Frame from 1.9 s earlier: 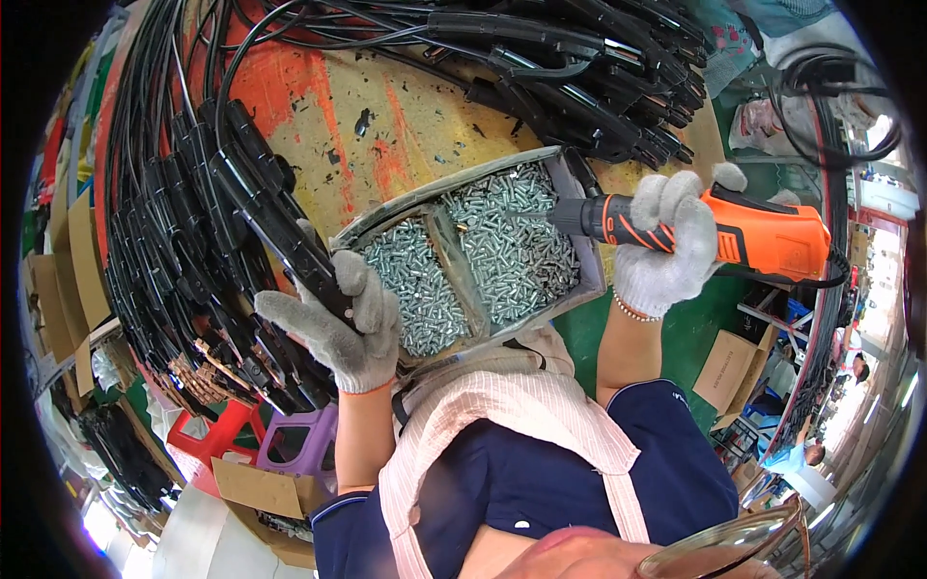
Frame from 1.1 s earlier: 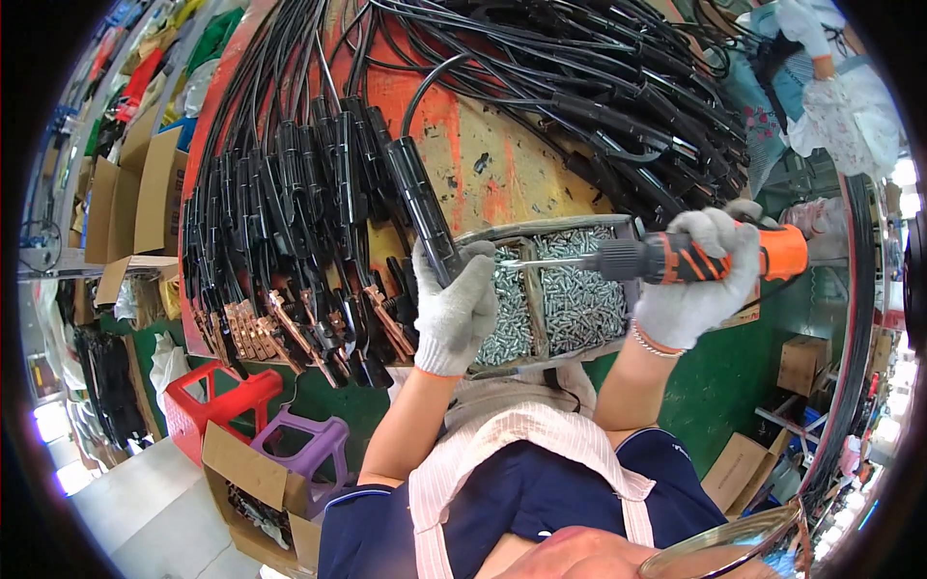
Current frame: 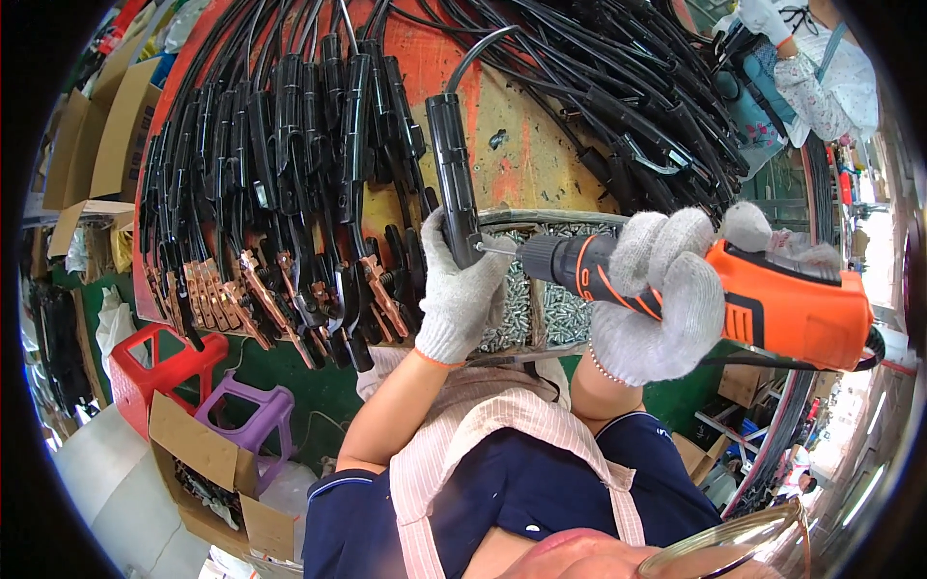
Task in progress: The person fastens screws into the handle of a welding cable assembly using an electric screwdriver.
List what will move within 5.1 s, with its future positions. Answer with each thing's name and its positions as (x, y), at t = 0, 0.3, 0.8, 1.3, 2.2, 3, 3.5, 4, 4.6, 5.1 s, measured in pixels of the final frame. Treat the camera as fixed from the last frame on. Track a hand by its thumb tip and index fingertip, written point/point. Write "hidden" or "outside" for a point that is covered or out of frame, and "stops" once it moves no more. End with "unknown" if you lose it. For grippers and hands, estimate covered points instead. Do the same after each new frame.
orange electric screwdriver: (702, 289) (679, 280) (767, 301) (689, 271) (677, 261) (676, 254) (678, 262) (732, 299) (735, 343) (764, 335)
black welding electrode holder with cable: (455, 181) (472, 181) (455, 173) (508, 159) (487, 143) (488, 140) (488, 140) (566, 175) (657, 148) (657, 148)
left hand: (504, 252)/(451, 213) (512, 254)/(460, 216) (523, 251)/(466, 205) (581, 306)/(535, 192) (538, 277)/(504, 174) (544, 268)/(514, 173) (531, 272)/(509, 175) (639, 261)/(638, 242) (773, 201)/(739, 154) (669, 83)/outside
right hand: (687, 267)/(762, 226) (647, 250)/(735, 208) (782, 287)/(818, 212) (658, 310)/(713, 225) (644, 298)/(706, 209) (652, 287)/(696, 205) (650, 292)/(698, 211) (724, 307)/(733, 250) (720, 351)/(727, 315) (766, 348)/(780, 282)

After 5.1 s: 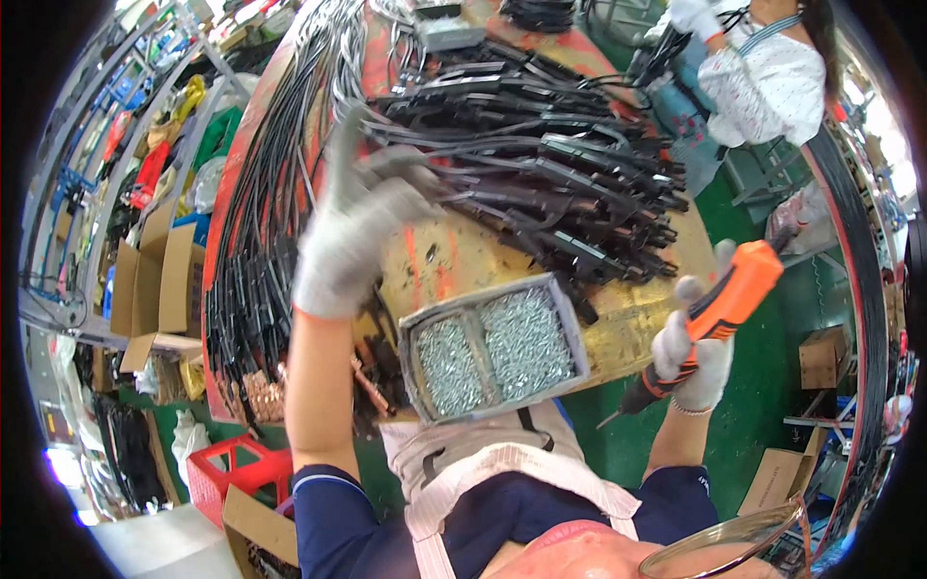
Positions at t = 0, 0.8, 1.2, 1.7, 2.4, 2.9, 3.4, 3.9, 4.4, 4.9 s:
orange electric screwdriver: (707, 321) (538, 302) (505, 307) (478, 283) stops
black welding electrode holder with cable: hidden (319, 289) (319, 289) (318, 287) (306, 280) (301, 303) (325, 294) (345, 273) (368, 316) (379, 310)
left hand: (406, 194)/(364, 119) (372, 402)/(353, 406) (380, 370)/(374, 375) (375, 345)/(363, 350) (338, 362)/(324, 349) (300, 333)/(282, 312) (300, 301)/(281, 278) (363, 298)/(326, 262) (416, 366)/(406, 334) (409, 365)/(409, 333)
right hand: (701, 334)/(717, 256) (525, 317)/(546, 249) (497, 326)/(513, 262) (458, 323)/(471, 245) (285, 233)/(292, 243) (256, 242)/(264, 253) (289, 227)/(301, 241) (306, 209)/(319, 204) (576, 234)/(589, 190) (615, 293)/(595, 284)

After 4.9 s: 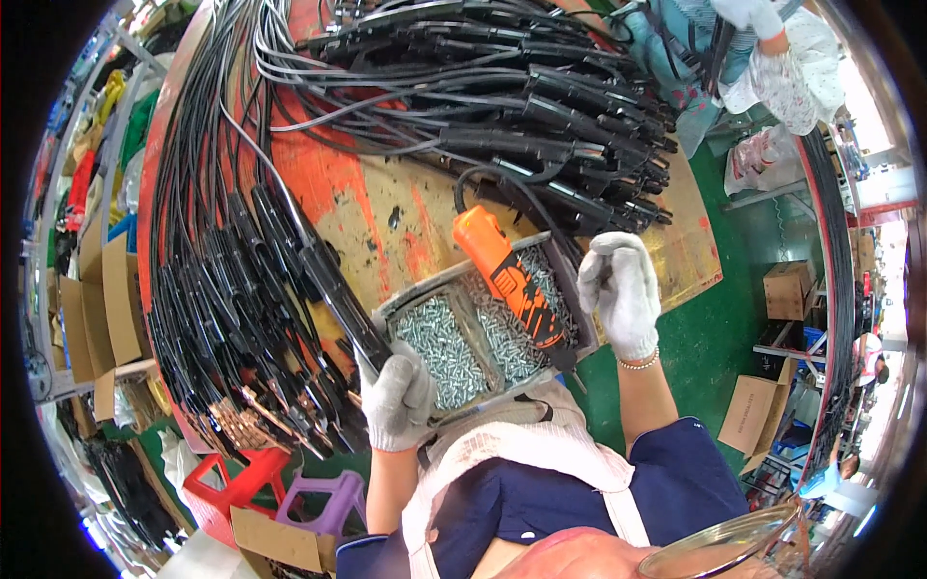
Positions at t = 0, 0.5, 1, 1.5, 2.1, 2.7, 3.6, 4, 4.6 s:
orange electric screwdriver: (513, 285) (513, 285) (581, 251) (595, 325) (600, 317) (589, 322) (561, 307) (555, 324) (558, 336)
black welding electrode holder with cable: (345, 304) (332, 305) (335, 300) (362, 290) (344, 307) (346, 306) (375, 296) (367, 300) (363, 305)
left hand: (394, 362)/(384, 319) (382, 363)/(372, 317) (380, 352)/(396, 372) (416, 342)/(385, 319) (393, 367)/(366, 317) (395, 364)/(368, 316) (334, 358)/(382, 310) (331, 363)/(381, 318) (341, 360)/(413, 345)
right hand: (629, 250)/(603, 240) (543, 299)/(551, 241) (569, 272)/(555, 220) (641, 323)/(669, 229) (601, 312)/(636, 224) (577, 317)/(617, 230) (603, 277)/(654, 207) (562, 311)/(620, 223) (588, 320)/(619, 249)

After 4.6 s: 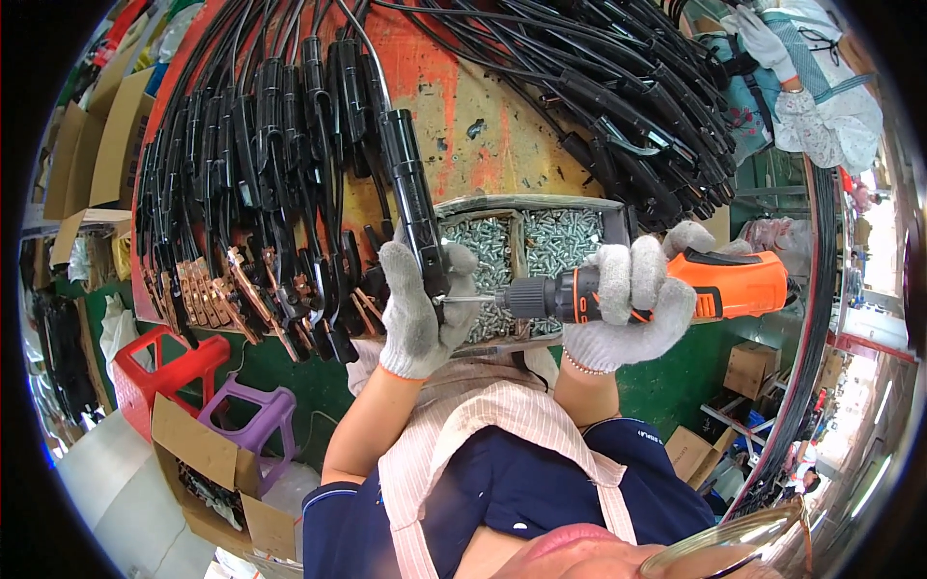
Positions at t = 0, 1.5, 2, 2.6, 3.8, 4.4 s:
orange electric screwdriver: (655, 291) (674, 312) (692, 320) (665, 323) (710, 337) (801, 295)
black welding electrode holder with cable: (414, 200) (412, 192) (405, 185) (425, 197) (432, 180) (414, 187)
left hand: (386, 243)/(462, 259) (463, 254)/(437, 227) (444, 248)/(425, 224) (386, 235)/(424, 209) (399, 222)/(436, 202) (380, 230)/(431, 227)
right hand: (685, 286)/(724, 238) (657, 325)/(760, 255) (698, 323)/(784, 288) (680, 332)/(764, 263) (629, 307)/(695, 254) (815, 279)/(827, 284)

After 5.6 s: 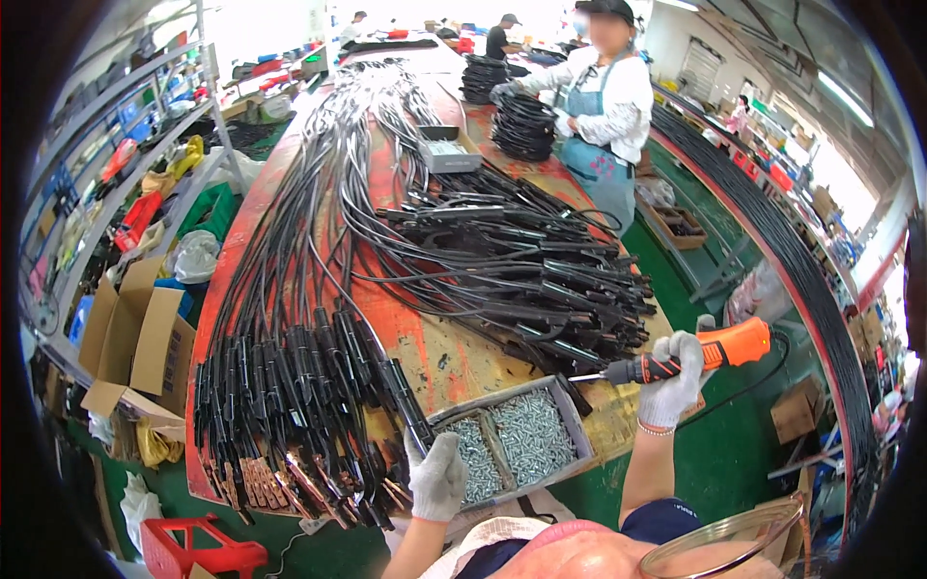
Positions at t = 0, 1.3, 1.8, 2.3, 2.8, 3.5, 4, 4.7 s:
orange electric screwdriver: (690, 355) (639, 378) (626, 366) (650, 380) (650, 380) (562, 403) (557, 402) (524, 424)
black welding electrode holder with cable: (408, 408) (427, 405) (415, 410) (421, 409) (422, 411) (396, 421) (391, 420) (380, 423)
left hand: (448, 437)/(439, 433) (449, 455)/(430, 433) (446, 459)/(419, 437) (453, 451)/(427, 430) (460, 450)/(434, 439) (469, 449)/(437, 438) stops
right hand: (690, 335)/(707, 318) (628, 367)/(649, 336) (613, 357)/(631, 326) (661, 361)/(670, 335) (666, 356)/(666, 347) (581, 371)/(580, 353) (575, 375)/(576, 355) (500, 414)/(537, 352)

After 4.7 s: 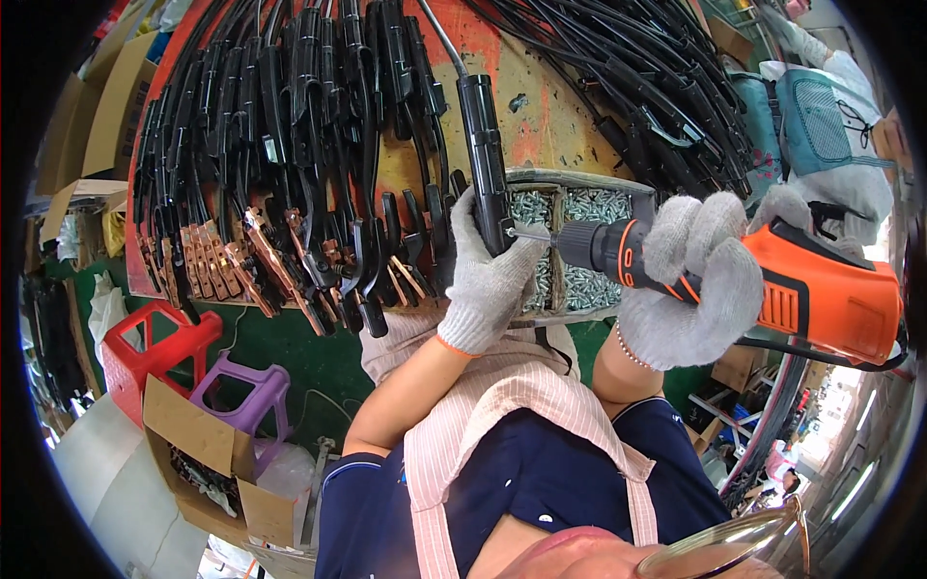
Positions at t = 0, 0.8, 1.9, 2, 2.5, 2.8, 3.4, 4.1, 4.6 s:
orange electric screwdriver: (731, 278) (735, 249) (757, 327) (755, 322) (757, 337) (744, 304) (796, 291) (610, 220) (631, 217)
black welding electrode holder with cable: (487, 164) (478, 156) (806, 181) (854, 196) (807, 171) (838, 213) (838, 213) hidden hidden
left hand: (543, 235)/(482, 192) (531, 239)/(478, 195) (650, 162)/(647, 154) (695, 137)/(693, 139) (742, 145)/(733, 114) (686, 174)/(690, 173) outside (393, 228)/(368, 184) (469, 209)/(438, 203)
right hand: (723, 247)/(783, 188) (697, 221)/(775, 156) (773, 327)/(793, 323) (772, 322)/(792, 317) (766, 332)/(780, 324) (751, 293)/(756, 281) (808, 289)/(813, 267) (594, 214)/(625, 153) (640, 221)/(663, 189)

